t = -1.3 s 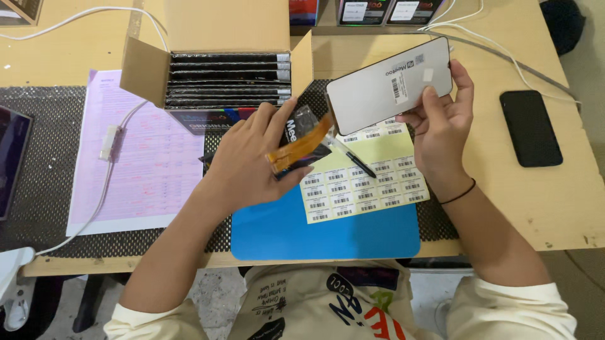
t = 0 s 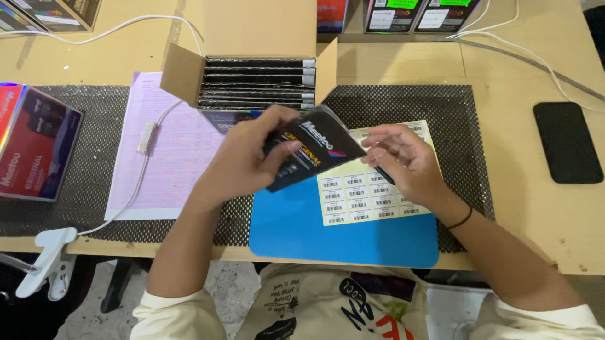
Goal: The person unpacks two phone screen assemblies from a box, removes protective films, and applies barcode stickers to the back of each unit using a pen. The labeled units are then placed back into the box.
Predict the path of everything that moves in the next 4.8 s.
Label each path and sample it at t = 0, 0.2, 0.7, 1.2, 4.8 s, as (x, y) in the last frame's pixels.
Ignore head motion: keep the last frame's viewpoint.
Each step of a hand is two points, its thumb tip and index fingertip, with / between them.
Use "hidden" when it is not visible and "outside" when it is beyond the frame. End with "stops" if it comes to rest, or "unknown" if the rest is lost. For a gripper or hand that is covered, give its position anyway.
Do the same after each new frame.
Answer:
black Meetoo screen sleeve: (310, 147) (239, 121) (259, 78) (263, 87) hidden
white charging cable: (525, 49) (525, 49) (525, 49) (525, 49) outside
left hand: (301, 148)/(307, 124) (223, 121)/(200, 111) (228, 80)/(240, 61) (282, 100)/(271, 85) (316, 167)/(310, 173)
right hand: (376, 154)/(370, 132) (383, 145)/(374, 131) (377, 148)/(367, 137) (370, 153)/(361, 145) outside

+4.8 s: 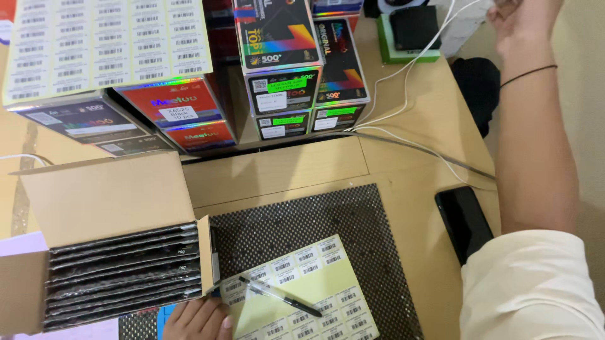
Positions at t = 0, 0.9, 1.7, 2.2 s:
white charging cable: (408, 71) (379, 133) hidden hidden
left hand: (228, 314)/(226, 314) (234, 338)/(231, 338) outside outside
right hand: outside (382, 122)/(401, 132) unknown

